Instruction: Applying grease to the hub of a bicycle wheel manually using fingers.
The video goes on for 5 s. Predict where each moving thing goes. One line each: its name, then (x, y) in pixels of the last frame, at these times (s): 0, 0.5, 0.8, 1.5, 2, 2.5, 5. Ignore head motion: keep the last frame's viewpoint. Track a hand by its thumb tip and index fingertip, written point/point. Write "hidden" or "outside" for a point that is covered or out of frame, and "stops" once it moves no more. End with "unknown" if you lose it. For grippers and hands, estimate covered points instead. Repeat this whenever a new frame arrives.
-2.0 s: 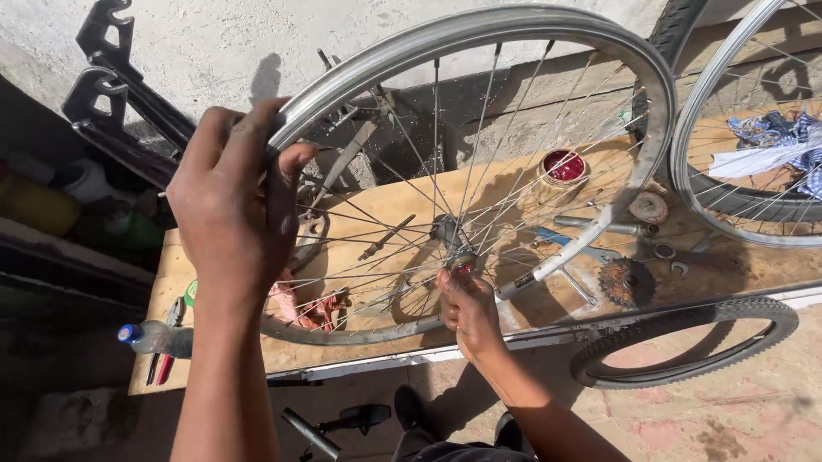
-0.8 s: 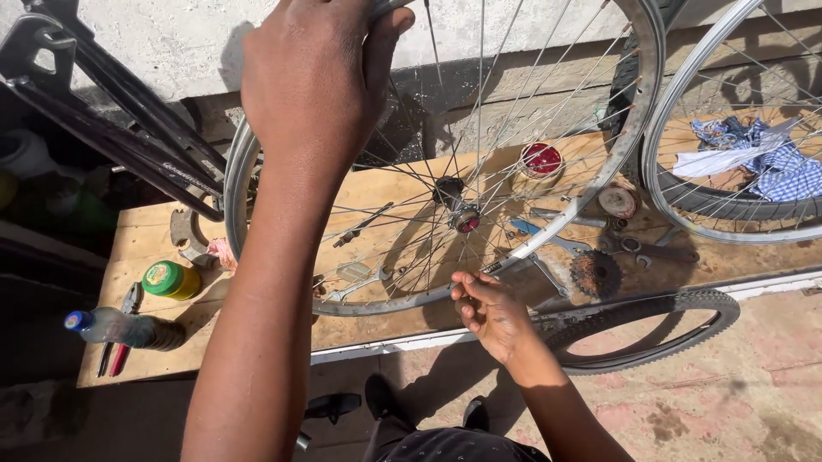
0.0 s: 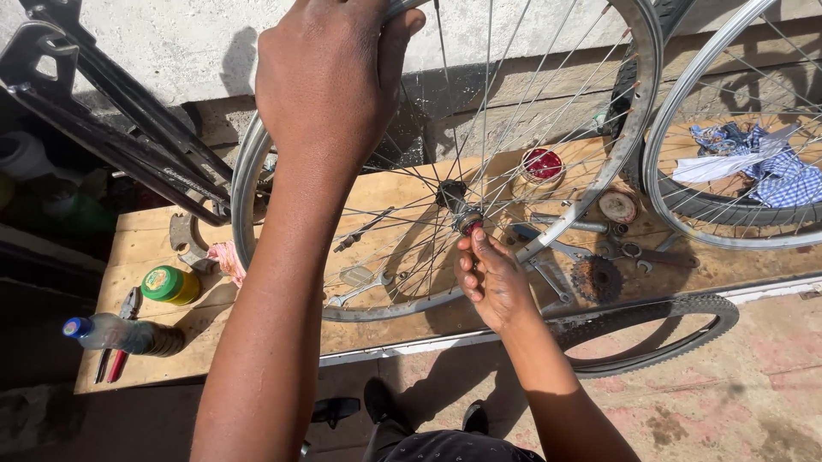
silver spoked bicycle wheel without tire: (459, 205) (456, 202) (460, 205) (426, 226) (447, 217) hidden hidden
left hand: (412, 18)/(379, 14) (410, 19)/(375, 7) (419, 46)/outside (436, 11)/(400, 19) outside unknown
right hand: (480, 232)/(464, 247) (474, 232)/(461, 249) (482, 279)/(471, 275) (458, 278)/(450, 290) (469, 236)/(461, 252) (462, 255)/(461, 274) (472, 280)/(462, 274)

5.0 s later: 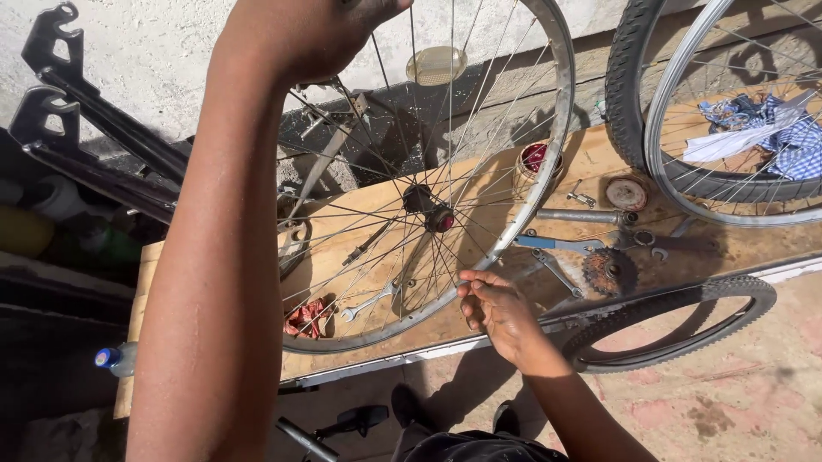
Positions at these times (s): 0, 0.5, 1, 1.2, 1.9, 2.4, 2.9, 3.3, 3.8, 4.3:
right hand: (474, 281)/(464, 276) (455, 288)/(442, 277) (452, 272)/(439, 289) (446, 241)/(434, 263) (436, 234)/(432, 258) (437, 233)/(430, 258) (447, 250)/(445, 276) (458, 234)/(450, 261) (451, 233)/(446, 253) (457, 242)/(455, 269)

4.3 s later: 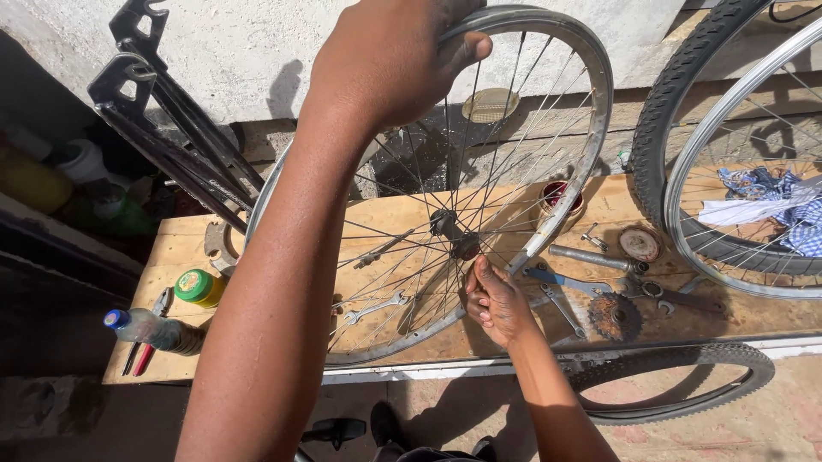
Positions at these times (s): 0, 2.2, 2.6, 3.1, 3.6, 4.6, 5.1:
silver spoked bicycle wheel without tire: (452, 231) hidden (463, 240) (466, 243) (499, 250) (465, 242) (466, 241)
right hand: (480, 260)/(473, 286) (486, 262)/(488, 262) (478, 262)/(484, 266) (518, 303)/(514, 296) (535, 314)/(520, 297) (485, 258)/(470, 286) (488, 291)/(495, 263)

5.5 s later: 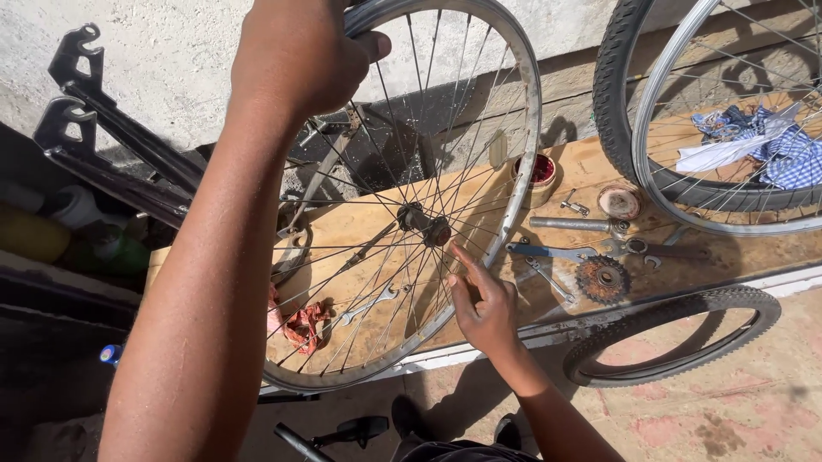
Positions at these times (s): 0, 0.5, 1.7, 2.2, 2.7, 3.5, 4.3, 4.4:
left hand: (380, 46)/outside (381, 46)/(366, 6) (350, 58)/(346, 47) (328, 72)/(322, 67) (336, 65)/(326, 60) (336, 61)/(328, 33) (328, 72)/(322, 71) (335, 73)/(327, 69)
right hand: (451, 280)/(456, 245) (439, 288)/(457, 234) (527, 217)/(545, 186) (534, 196)/(531, 178) (543, 212)/(545, 185) (468, 291)/(453, 267) (552, 200)/(548, 171) (553, 201)/(547, 179)

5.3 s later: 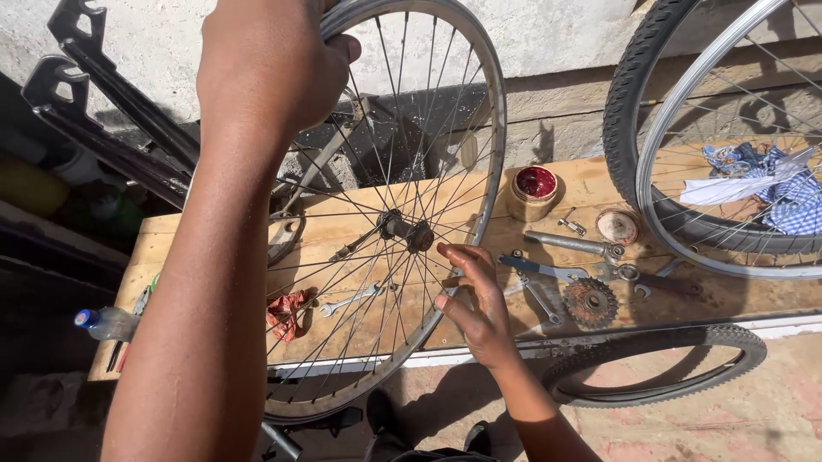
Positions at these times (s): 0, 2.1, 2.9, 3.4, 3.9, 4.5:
silver spoked bicycle wheel without tire: (405, 230) (539, 282) (467, 237) (416, 227) (454, 205) (446, 203)
left hand: (349, 48)/(330, 17) (474, 119)/(507, 97) (312, 136)/(319, 96) (240, 140)/(249, 89) (325, 104)/outside (325, 101)/(333, 3)
right hand: (441, 298)/(442, 250) (685, 434)/(639, 368) (464, 302)/(481, 246) (479, 268)/(480, 235) (546, 218)/(541, 196) (528, 239)/(520, 207)

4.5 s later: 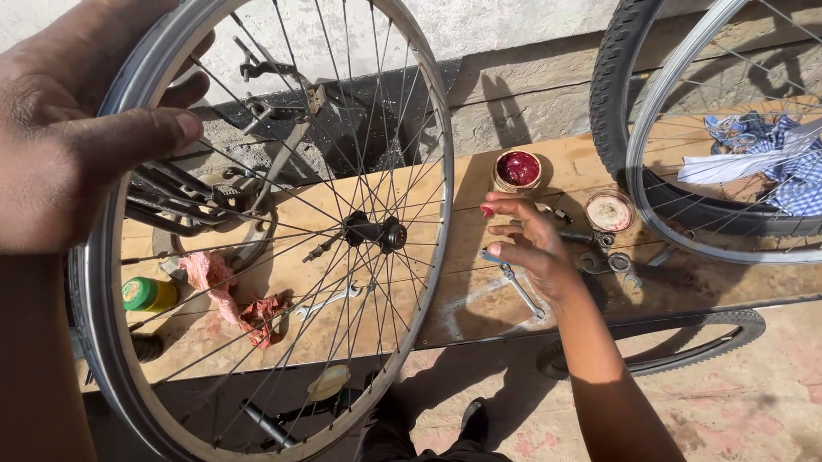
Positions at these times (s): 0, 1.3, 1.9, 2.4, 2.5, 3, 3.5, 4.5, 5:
silver spoked bicycle wheel without tire: (372, 232) (398, 260) (403, 262) (397, 247) (396, 249) (386, 243) (386, 238) hidden hidden
left hand: (192, 126)/outside (245, 137)/outside (244, 132)/(261, 0) (236, 116)/(260, 17) (237, 116)/(258, 13) (235, 103)/(256, 29) (230, 99)/outside unknown
right hand: (493, 245)/(488, 206) (449, 296)/(421, 245) (426, 294)/(426, 237) (430, 286)/(434, 238) (422, 286)/(431, 235) (426, 277)/(429, 237) (420, 271)/(446, 220) (499, 207)/(519, 188) (468, 339)/(498, 320)

